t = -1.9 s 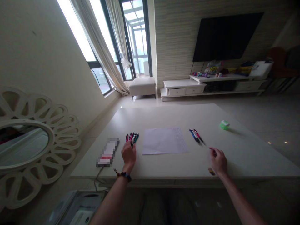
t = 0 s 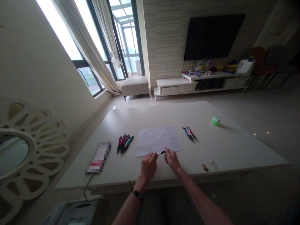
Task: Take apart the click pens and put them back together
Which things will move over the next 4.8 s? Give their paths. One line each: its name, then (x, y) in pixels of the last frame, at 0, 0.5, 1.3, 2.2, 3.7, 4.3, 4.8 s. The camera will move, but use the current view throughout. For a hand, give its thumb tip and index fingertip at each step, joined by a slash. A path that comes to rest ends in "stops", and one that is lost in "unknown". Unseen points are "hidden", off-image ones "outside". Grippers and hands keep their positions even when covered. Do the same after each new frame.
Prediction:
black pen top with clicker: (163, 152) (163, 151) (163, 150) (163, 152) (162, 151) (164, 142) (163, 142)
left hand: (157, 157)/(158, 158) (156, 156)/(158, 157) (156, 156)/(158, 156) (156, 156)/(158, 156) (156, 156)/(158, 156) (160, 152)/(161, 147) (160, 152)/(162, 151)

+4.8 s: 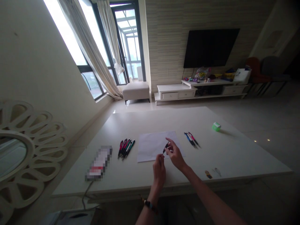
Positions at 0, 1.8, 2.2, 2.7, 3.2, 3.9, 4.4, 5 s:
white click pen with black grip: (161, 157) (160, 156) (159, 157) (161, 150) (163, 153) (162, 151) (160, 157) (161, 156)
thin ink refill: (163, 153) (164, 150) (176, 145) (177, 149) (177, 149) (176, 148) (177, 146) (167, 146)
left hand: (163, 157)/(164, 157) (163, 156)/(165, 157) (162, 156)/(163, 155) (164, 148)/(164, 147) (129, 162)/(128, 166) (165, 153)/(163, 153) (162, 157)/(161, 156) (162, 158)/(161, 155)
right hand: (166, 149)/(166, 139) (162, 151)/(161, 153) (174, 141)/(174, 144) (188, 150)/(186, 150) unknown

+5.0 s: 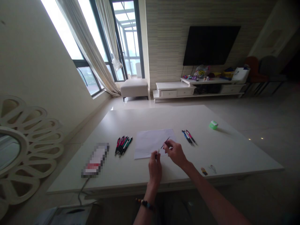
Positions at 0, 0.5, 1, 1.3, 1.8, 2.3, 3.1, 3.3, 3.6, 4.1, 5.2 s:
white click pen with black grip: (157, 154) (158, 154) (156, 154) (150, 156) (153, 157) (155, 155) (155, 155) (155, 155) (155, 155) (155, 154) (159, 156)
black pen top with clicker: (165, 148) (165, 148) (165, 148) (165, 148) (165, 148) (165, 148) (165, 148) (161, 149) (163, 142) (161, 142) (162, 152)
thin ink refill: (165, 143) (160, 149) (159, 150) (151, 150) (154, 149) (157, 148) (157, 149) (157, 148) (157, 148) (157, 149) hidden
left hand: (158, 155)/(158, 153) (159, 156)/(158, 153) (156, 157)/(157, 153) (152, 156)/(152, 153) (154, 155)/(156, 153) (157, 155)/(159, 154) (157, 155)/(159, 153) (157, 155)/(159, 154) (157, 155)/(159, 154) (157, 155)/(159, 154) (161, 158)/(162, 155)
right hand: (164, 145)/(163, 147) (161, 147)/(160, 147) (164, 150)/(162, 149) (171, 150)/(168, 145) (166, 148)/(165, 145) (165, 143)/(165, 142) (160, 147)/(160, 143) (161, 145)/(164, 148) (163, 139)/(163, 144) (163, 140)/(162, 143) (162, 151)/(165, 155)

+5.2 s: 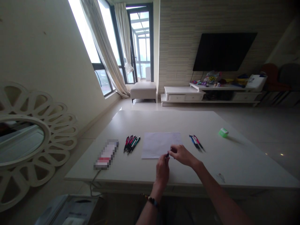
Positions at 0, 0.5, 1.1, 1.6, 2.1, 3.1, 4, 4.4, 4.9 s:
white click pen with black grip: (166, 156) (166, 158) (167, 158) (167, 158) (168, 158) (168, 159) (167, 158) (174, 162) (202, 156)
black pen top with clicker: (169, 153) (169, 155) (169, 157) (169, 157) (170, 157) (169, 158) (171, 157) (184, 172) (212, 147)
left hand: (168, 159)/(169, 156) (168, 159)/(169, 157) (168, 161)/(170, 157) (168, 161)/(170, 157) (169, 161)/(170, 157) (169, 161)/(171, 160) (168, 159)/(169, 158) (171, 156)/(173, 155) (161, 160)/(163, 154)
right hand: (169, 151)/(172, 156) (169, 154)/(173, 161) (170, 152)/(174, 159) (170, 152)/(174, 159) (171, 153)/(174, 159) (171, 155)/(177, 163) (173, 155)/(176, 163) (174, 168)/(174, 161) (210, 144)/(207, 153)

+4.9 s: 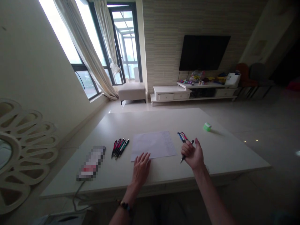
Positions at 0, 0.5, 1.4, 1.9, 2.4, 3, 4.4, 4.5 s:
white click pen with black grip: (187, 152) (185, 144) (177, 147) (176, 148) (180, 148) (193, 144) (187, 138) (187, 138)
black pen top with clicker: (192, 143) (189, 136) (182, 148) (180, 145) (185, 145) (192, 139) (184, 134) (184, 134)
teal click pen with black grip: (124, 148) (124, 148) (124, 148) (124, 148) (124, 148) (124, 148) (129, 140) (137, 144)
left hand: (150, 162)/(152, 155) (149, 162)/(151, 156) (149, 162)/(152, 156) (149, 162)/(152, 156) (149, 162)/(152, 156) (148, 163)/(151, 157) (129, 148)/(130, 150) (139, 147)/(140, 150)
right hand: (194, 139)/(192, 148) (189, 134)/(187, 141) (171, 144)/(169, 148) (171, 149)/(171, 153) (173, 148)/(171, 151) (190, 145)/(191, 138) (195, 150)/(194, 150) (181, 154)/(180, 158)

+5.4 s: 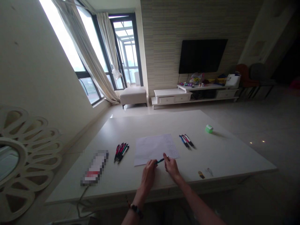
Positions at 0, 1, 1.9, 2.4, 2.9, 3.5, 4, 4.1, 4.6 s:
teal click pen with black grip: (158, 162) (158, 162) (158, 162) (158, 161) (155, 161) (149, 162) stops
dark blue pen top with clicker: (164, 159) (163, 160) (163, 160) (163, 157) (159, 155) (173, 147) (172, 149) (172, 149) hidden
left hand: (156, 165)/(159, 162) (154, 167)/(159, 164) (153, 168)/(159, 165) (153, 166)/(157, 164) (156, 164)/(157, 159) (151, 162)/(152, 159) (151, 162)/(153, 164) stops
right hand: (164, 154)/(166, 164) (163, 159)/(164, 161) (164, 159)/(165, 160) (165, 156)/(166, 155) (160, 154)/(160, 153) (171, 143)/(171, 144) (158, 153)/(157, 156) (153, 155)/(152, 158) (166, 146)/(166, 146)

